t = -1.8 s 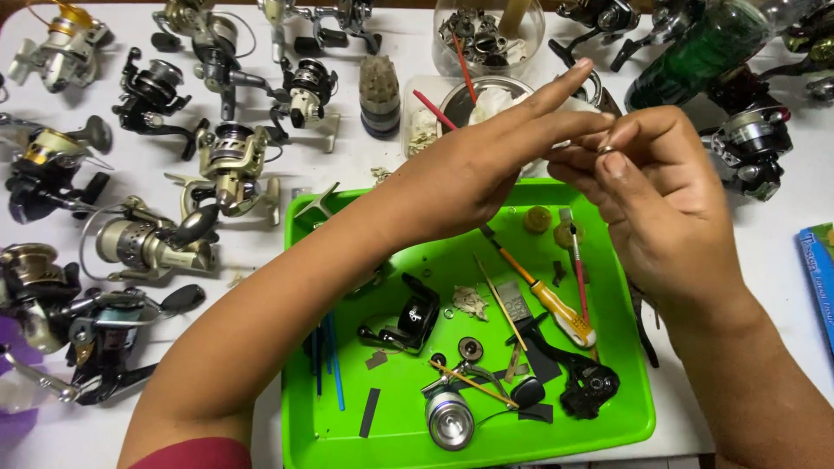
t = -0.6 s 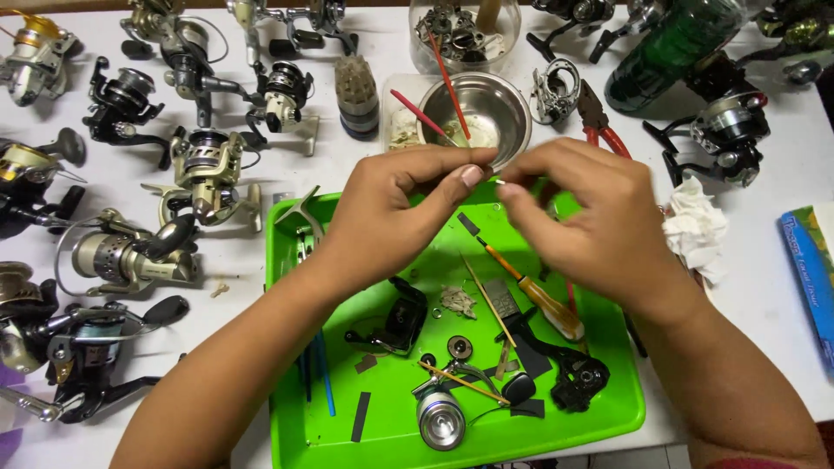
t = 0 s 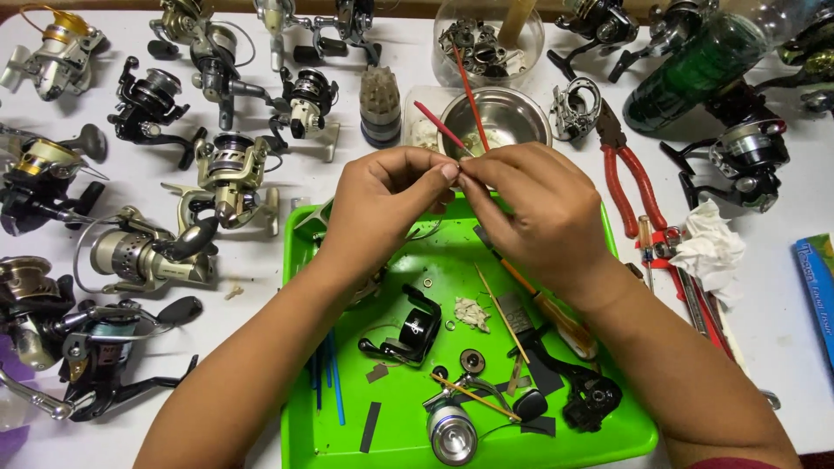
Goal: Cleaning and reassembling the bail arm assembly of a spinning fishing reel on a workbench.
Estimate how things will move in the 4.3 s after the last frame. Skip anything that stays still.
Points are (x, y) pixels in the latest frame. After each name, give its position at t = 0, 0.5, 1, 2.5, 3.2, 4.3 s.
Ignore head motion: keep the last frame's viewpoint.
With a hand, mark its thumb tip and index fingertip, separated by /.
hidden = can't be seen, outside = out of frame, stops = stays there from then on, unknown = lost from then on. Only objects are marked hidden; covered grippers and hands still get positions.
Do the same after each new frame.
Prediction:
silver bail wire with line roller: (425, 233) (425, 233) (425, 233) (425, 233) (392, 233) (463, 214)
tiny metal roller bushing: (460, 167) (466, 166) (467, 164) (508, 184) (509, 182) (485, 215)
left hand: (454, 168)/(457, 173) (450, 173)/(465, 169) (452, 182)/(466, 167) (403, 188)/(403, 160) (388, 202)/(373, 204) (454, 211)/(452, 216)
right hand: (464, 174)/(466, 168) (474, 172)/(473, 164) (469, 169)/(469, 161) (517, 192)/(509, 179) (515, 186)/(510, 180) (488, 223)/(493, 208)

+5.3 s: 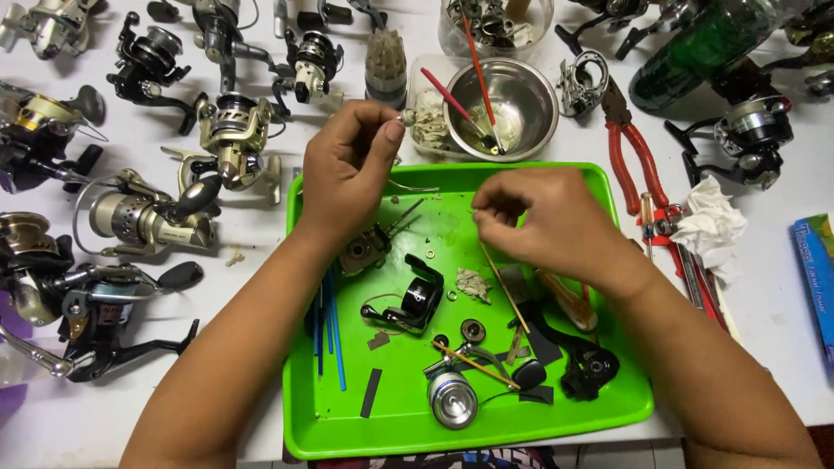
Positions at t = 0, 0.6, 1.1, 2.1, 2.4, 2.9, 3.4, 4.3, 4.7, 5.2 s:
silver bail wire with line roller: (403, 125) (464, 189) (465, 190) (472, 197) (473, 197) (473, 198) (478, 197) (476, 201) (478, 200) (458, 167)
tiny metal roller bushing: (474, 210) (495, 182) (504, 196) (484, 198) (483, 199) (482, 199) (486, 196) (483, 201) (485, 199) hidden
left hand: (396, 125)/(403, 124) (453, 195)/(459, 188) (456, 196)/(462, 193) (462, 203)/(470, 196) (463, 204)/(471, 197) (462, 204)/(471, 197) (464, 196)/(482, 188) (455, 205)/(480, 196) (456, 205)/(479, 194) (442, 178)/(458, 172)
right hand: (482, 214)/(478, 203) (498, 189)/(496, 176) (503, 207)/(503, 192) (487, 201)/(489, 194) (487, 199)/(487, 192) (483, 201)/(487, 193) (485, 202)/(494, 188) (479, 203)/(490, 195) (479, 201)/(492, 193) (538, 175)/(553, 154)

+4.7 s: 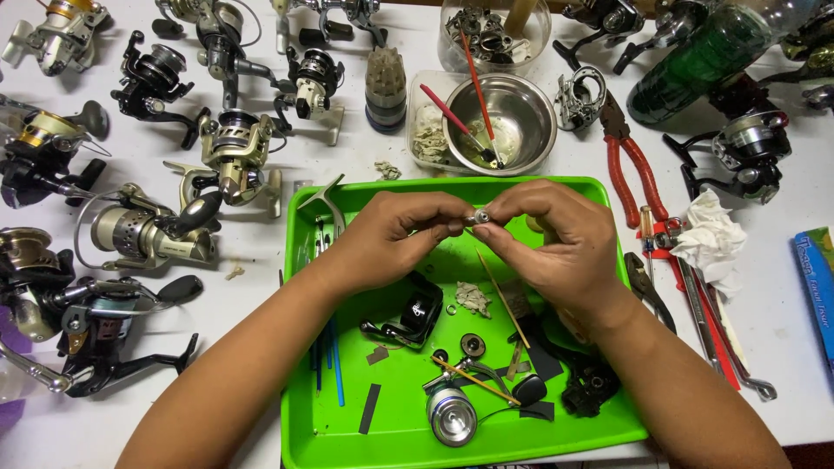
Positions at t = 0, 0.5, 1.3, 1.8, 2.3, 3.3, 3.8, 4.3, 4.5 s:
silver bail wire with line roller: (477, 218) (457, 185) (514, 195) (502, 197) stops
pink-handled grease brush: hidden hidden (581, 272) (602, 253) (670, 221) (583, 277) (590, 249) stops
left hand: (455, 222)/(478, 212) (440, 196)/(457, 190) (505, 197)/(505, 187) (496, 204)/(497, 190) (493, 203)/(494, 189) (491, 204)/(493, 189) stops
right hand: (477, 220)/(490, 212) (536, 194)/(550, 174) (602, 280)/(586, 278) (617, 249)/(600, 244) (635, 213)/(641, 212) (586, 272)/(578, 267) (540, 231)/(547, 215) (501, 208)/(513, 199) (505, 203)/(513, 203)

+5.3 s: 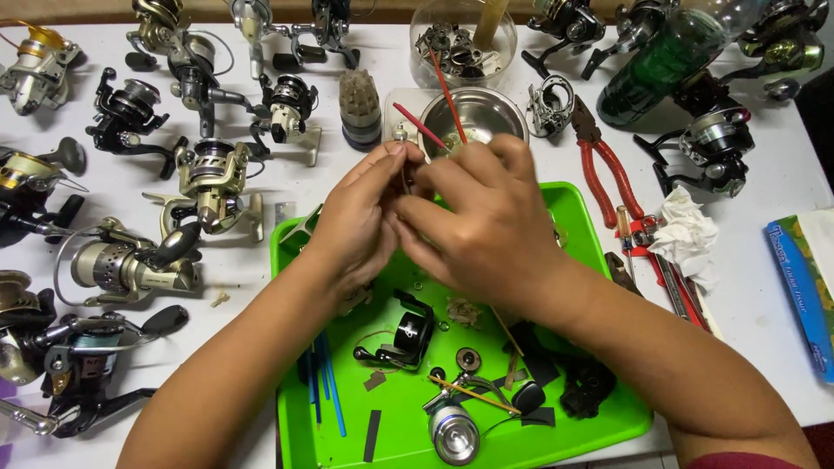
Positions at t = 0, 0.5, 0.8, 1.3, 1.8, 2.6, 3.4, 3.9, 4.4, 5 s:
silver bail wire with line roller: (400, 137) (415, 176) (464, 216) (451, 212) (453, 221) (440, 209) (446, 222) (448, 224) (444, 204) (438, 194)
pink-handled grease brush: (564, 255) (564, 255) (565, 273) (594, 275) (589, 227) (622, 178) (521, 154) (534, 153) (545, 222) (523, 246)
left hand: (402, 153)/(415, 159) (409, 160)/(422, 182) (461, 233)/(456, 232) (454, 226)/(441, 217) (453, 227)/(443, 228) (441, 225)/(435, 223) (444, 239)/(439, 234) (444, 238)/(439, 233) (437, 217)/(440, 212) (434, 213)/(442, 206)
right hand: (398, 213)/(412, 209) (530, 225)/(526, 206) (584, 291)/(555, 274) (584, 271)/(574, 252) (577, 230)/(578, 219) (580, 193)/(600, 169) (505, 169)/(509, 141) (515, 169)/(520, 137) (503, 213)/(522, 199) (492, 225)/(494, 225)

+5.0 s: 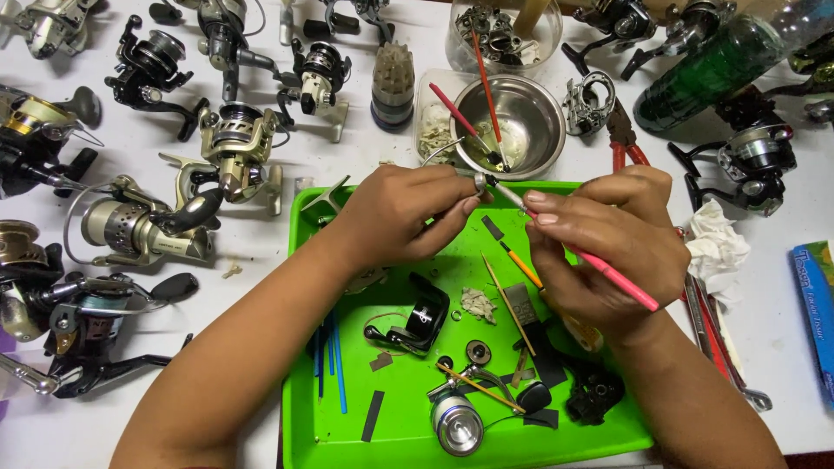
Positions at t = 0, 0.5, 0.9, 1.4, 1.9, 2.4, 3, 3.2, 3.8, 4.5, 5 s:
silver bail wire with line roller: (477, 182) (478, 179) (476, 178) (477, 178) (479, 180) (489, 192) (507, 217) (508, 218) (506, 220) (436, 101) (478, 142)
pink-handled grease brush: (573, 246) (574, 256) (573, 252) (573, 252) (576, 255) (645, 237) (649, 200) (662, 213) (660, 208) (617, 290) (593, 294)
left hand: (471, 202)/(480, 196) (468, 201)/(480, 197) (468, 200)/(480, 199) (469, 200)/(481, 199) (470, 203)/(475, 202) (475, 205)/(482, 195) (472, 206)/(507, 200) (473, 206)/(507, 202) (472, 209)/(504, 205) (440, 132)/(443, 157) (385, 106)/(419, 95)
right hand: (535, 221)/(541, 221) (532, 230)/(539, 231) (531, 226)/(535, 227) (531, 225)/(535, 228) (529, 228)/(533, 231) (576, 212)/(594, 209) (577, 205)/(593, 175) (584, 212)/(602, 185) (578, 208)/(594, 186) (600, 294)/(592, 275) (596, 297)/(579, 275)

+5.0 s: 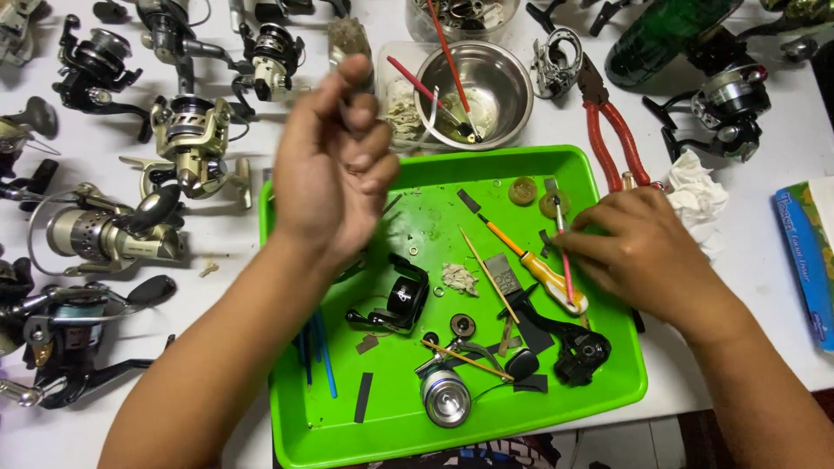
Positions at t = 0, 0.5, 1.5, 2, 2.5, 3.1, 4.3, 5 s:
silver bail wire with line roller: (431, 111) (393, 126) (443, 153) (456, 168) (457, 171) (459, 174) (463, 178) (463, 180)
tiny metal roller bushing: hidden (391, 197) (483, 148) (468, 165) (466, 167) (467, 173) (471, 177) (472, 179)
left hand: (330, 82)/(364, 67) (351, 111)/(414, 105) (446, 174)/(461, 186) (457, 190)/(452, 200) (457, 191)/(433, 211) (456, 194)/(446, 205) (455, 193)/(447, 193) (454, 194)/(441, 195)
right hand: (576, 260)/(557, 239) (413, 209)/(420, 199) (478, 153)/(483, 140) (466, 166)/(471, 154) (465, 170)/(472, 162) (462, 182)/(470, 159) (472, 176)/(478, 170) (469, 182)/(476, 172)

